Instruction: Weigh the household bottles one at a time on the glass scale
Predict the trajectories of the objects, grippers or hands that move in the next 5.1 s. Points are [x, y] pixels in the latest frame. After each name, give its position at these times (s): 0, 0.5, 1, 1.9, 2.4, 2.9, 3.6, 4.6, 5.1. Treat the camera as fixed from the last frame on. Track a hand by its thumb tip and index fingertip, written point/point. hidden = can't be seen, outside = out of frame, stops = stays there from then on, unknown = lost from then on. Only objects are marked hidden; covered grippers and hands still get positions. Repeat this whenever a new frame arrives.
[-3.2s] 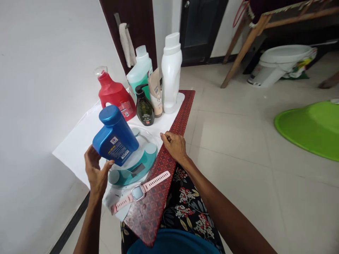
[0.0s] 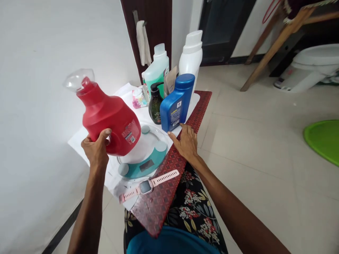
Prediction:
red detergent bottle: [110, 121] [123, 131] [124, 133] [76, 123] [70, 120] stops
pack of wet wipes: [139, 98] [139, 98] [139, 98] [139, 98] [139, 98] [139, 98] [134, 98] [132, 143] [132, 143]
left hand: [107, 128]/[101, 137] [120, 139]/[116, 150] [96, 167]/[101, 169] [75, 127]/[76, 139] [70, 122]/[70, 126] [116, 104]/[100, 101] [134, 101]/[129, 101] [124, 155]/[109, 144] [132, 160]/[111, 150]

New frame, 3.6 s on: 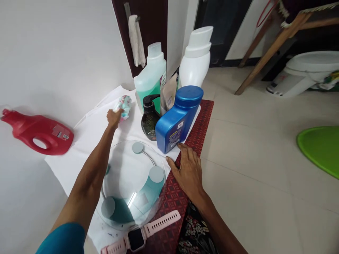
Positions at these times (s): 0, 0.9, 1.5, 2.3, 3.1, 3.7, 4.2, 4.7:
pack of wet wipes: [124, 107] [117, 173] [117, 173] [81, 139] [80, 123] stops
dark green pump bottle: [150, 121] [150, 121] [150, 121] [150, 121] [150, 121] [149, 117] [108, 146] [108, 167]
left hand: [124, 111]/[117, 110] [103, 201]/[84, 181] [115, 202]/[86, 189] [81, 145]/[68, 143] [127, 114]/[119, 108] [155, 129]/[145, 124] [119, 156]/[104, 144] [109, 179]/[100, 163]

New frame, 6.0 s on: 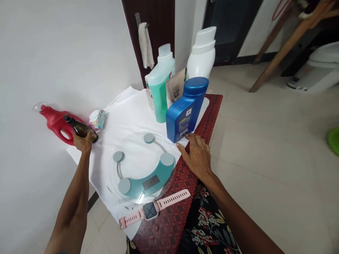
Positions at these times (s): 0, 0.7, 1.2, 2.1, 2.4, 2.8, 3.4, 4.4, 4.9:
blue plastic bottle: [185, 112] [185, 113] [174, 110] [124, 145] [124, 145] [120, 145] [83, 137] [85, 128] [85, 128]

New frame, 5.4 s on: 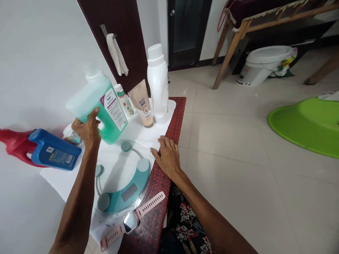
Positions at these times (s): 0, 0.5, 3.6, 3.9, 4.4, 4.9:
jug of green liquid: [98, 107] [75, 170] [75, 114] stops
small clear white-capped bottle: [124, 102] [124, 102] [126, 102] [118, 109] [92, 155] [99, 161]
left hand: [96, 108]/[91, 120] [68, 173]/[62, 186] [132, 100]/[122, 97] [123, 106]/[114, 106] [104, 155]/[95, 154] [111, 163]/[98, 156]

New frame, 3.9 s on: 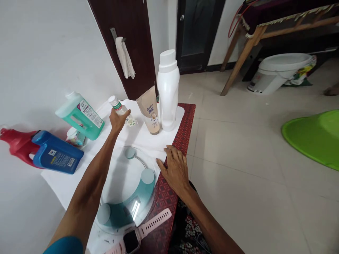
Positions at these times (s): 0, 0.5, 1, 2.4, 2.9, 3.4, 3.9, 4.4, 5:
small clear white-capped bottle: [123, 113] [92, 167] [98, 174] [79, 136] stops
beige cosmetic tube: [150, 110] [150, 110] [150, 110] [150, 110] [148, 108] [103, 128] [90, 163] [92, 164] [56, 144]
left hand: [128, 111]/[120, 109] [107, 165]/[98, 161] [114, 173]/[101, 163] [91, 138]/[74, 137] [155, 120]/[144, 115] [121, 139]/[115, 139] [108, 176]/[103, 170] [93, 200]/[84, 191] [72, 154]/[67, 153]

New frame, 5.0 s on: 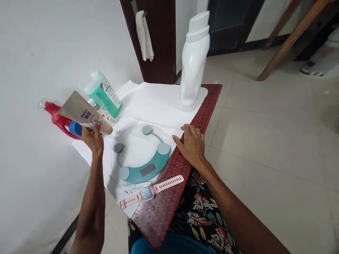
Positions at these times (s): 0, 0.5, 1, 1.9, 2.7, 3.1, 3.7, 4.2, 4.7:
beige cosmetic tube: [86, 114] [94, 115] [88, 114] stops
large white detergent bottle: [194, 63] [194, 63] [194, 63] [175, 62] [110, 138] [112, 139] [114, 141] [103, 140] [55, 156]
left hand: [98, 124]/[94, 123] [102, 122]/[97, 124] [120, 114]/[97, 106] [176, 57]/[162, 77] [105, 142]/[101, 156] [92, 156]/[96, 159] [92, 171]/[89, 165] [95, 144]/[100, 155] [52, 156]/[59, 168]

